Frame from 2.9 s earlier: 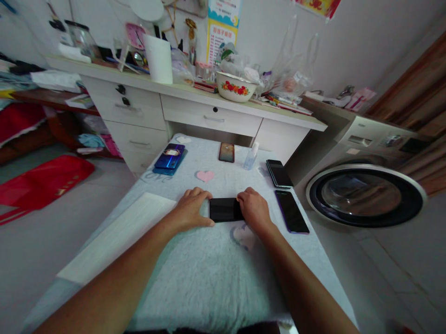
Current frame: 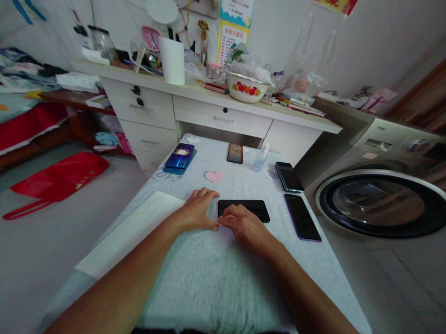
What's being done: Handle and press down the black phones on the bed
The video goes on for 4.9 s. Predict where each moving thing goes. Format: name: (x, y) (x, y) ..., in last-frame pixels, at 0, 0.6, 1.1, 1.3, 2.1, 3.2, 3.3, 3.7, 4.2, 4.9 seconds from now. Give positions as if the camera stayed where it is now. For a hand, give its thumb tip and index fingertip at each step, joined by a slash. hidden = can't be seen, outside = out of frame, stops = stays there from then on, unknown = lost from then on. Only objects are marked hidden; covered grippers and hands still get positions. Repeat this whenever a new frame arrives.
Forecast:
small orange cleaning wipe: (220, 222) (226, 208) (224, 207) (224, 206) hidden hidden hidden hidden hidden hidden
right hand: (226, 224)/(215, 227) (231, 210)/(222, 208) (228, 211)/(220, 207) (228, 213)/(221, 206) (238, 210)/(230, 203) (229, 217)/(222, 213) (226, 218)/(219, 215) (222, 212)/(217, 205) (224, 210)/(217, 202) (228, 223)/(214, 221)

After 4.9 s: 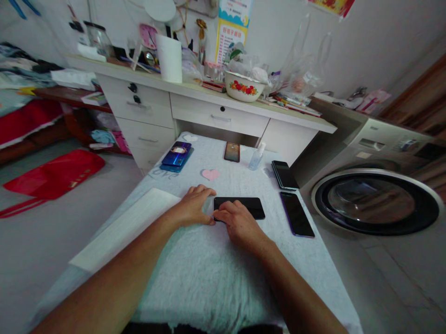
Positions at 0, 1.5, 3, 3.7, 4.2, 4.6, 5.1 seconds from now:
small orange cleaning wipe: hidden (250, 203) (255, 207) (230, 217) (232, 217) (234, 216) (243, 218)
right hand: (223, 219)/(210, 218) (257, 210)/(247, 203) (260, 213)/(252, 206) (237, 225)/(228, 217) (261, 218)/(254, 210) (239, 227)/(232, 218) (251, 228)/(241, 217)

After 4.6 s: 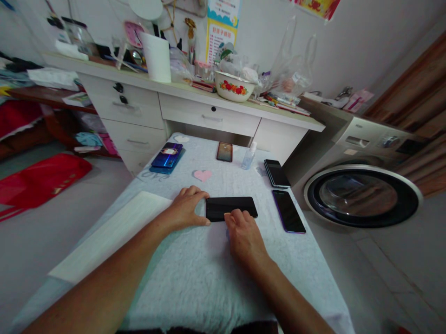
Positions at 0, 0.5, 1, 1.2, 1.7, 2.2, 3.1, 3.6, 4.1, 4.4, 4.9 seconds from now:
small orange cleaning wipe: (227, 216) (236, 218) (252, 210) hidden hidden hidden (224, 221) (234, 220) (226, 223) (229, 220) (226, 217)
left hand: (208, 223)/(210, 199) (208, 224)/(210, 199) (207, 223)/(210, 198) (207, 223)/(210, 198) (207, 222)/(210, 199) (206, 221)/(213, 197) (208, 222)/(213, 199) (211, 224)/(213, 200) (215, 225)/(213, 205) (216, 224)/(214, 205) (217, 219)/(213, 206)
right hand: (232, 227)/(225, 218) (244, 227)/(234, 216) (259, 215)/(250, 208) (258, 211)/(248, 205) (235, 224)/(225, 216) (216, 231)/(208, 224) (228, 230)/(221, 226) (239, 227)/(230, 226) (234, 225)/(224, 224) (232, 222)/(227, 221) (232, 220)/(224, 216)

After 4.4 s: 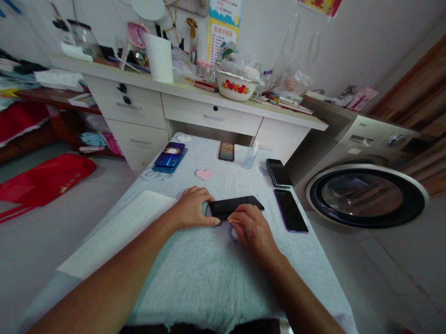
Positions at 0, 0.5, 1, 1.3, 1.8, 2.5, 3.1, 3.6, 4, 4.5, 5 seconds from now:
black smartphone: (236, 207) (236, 205) (236, 204) (234, 203) (233, 196) (233, 195) (231, 194) (232, 195) (230, 196) (231, 195) (236, 196)
small orange cleaning wipe: (231, 219) (228, 216) (233, 213) (232, 207) (229, 195) hidden hidden hidden (252, 186) hidden hidden
left hand: (218, 223)/(216, 205) (219, 218)/(215, 205) (219, 217)/(216, 205) (220, 212)/(216, 206) (215, 201)/(212, 197) (212, 199)/(212, 200) (213, 198)/(211, 199) (213, 198)/(212, 199) (213, 197)/(212, 198) (214, 196)/(213, 196) (217, 196)/(216, 198)
right hand: (234, 221)/(229, 219) (235, 219)/(226, 215) (236, 215)/(231, 212) (234, 208)/(230, 209) (230, 196)/(228, 197) (220, 202)/(212, 196) (227, 198)/(220, 192) (235, 195)/(228, 189) (254, 187)/(249, 184) (240, 192)/(233, 189) (221, 199)/(214, 194)

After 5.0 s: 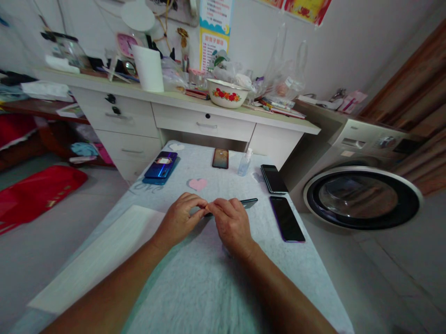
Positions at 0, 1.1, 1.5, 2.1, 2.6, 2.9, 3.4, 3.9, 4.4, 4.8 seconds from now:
right hand: (212, 212)/(206, 207) (256, 195)/(251, 193) (256, 200)/(249, 203) (256, 195)/(252, 194) (255, 204)/(248, 205) (253, 204)/(247, 203) (254, 195)/(251, 193) (253, 204)/(248, 204) (256, 196)/(252, 192) (252, 198)/(246, 191)

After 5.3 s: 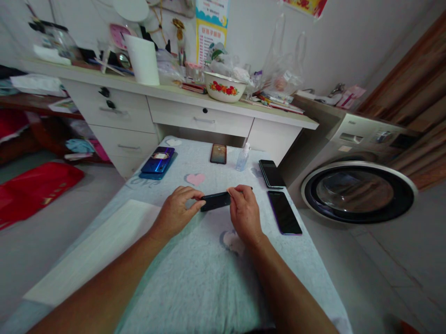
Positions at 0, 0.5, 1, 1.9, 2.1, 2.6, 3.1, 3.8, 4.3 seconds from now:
right hand: (234, 198)/(225, 190) (221, 203)/(211, 197) (215, 205)/(206, 199) (248, 192)/(241, 187) (250, 191)/(244, 186) (245, 194)/(238, 187) (232, 199)/(223, 191) (220, 204)/(208, 197) (213, 207)/(202, 199)

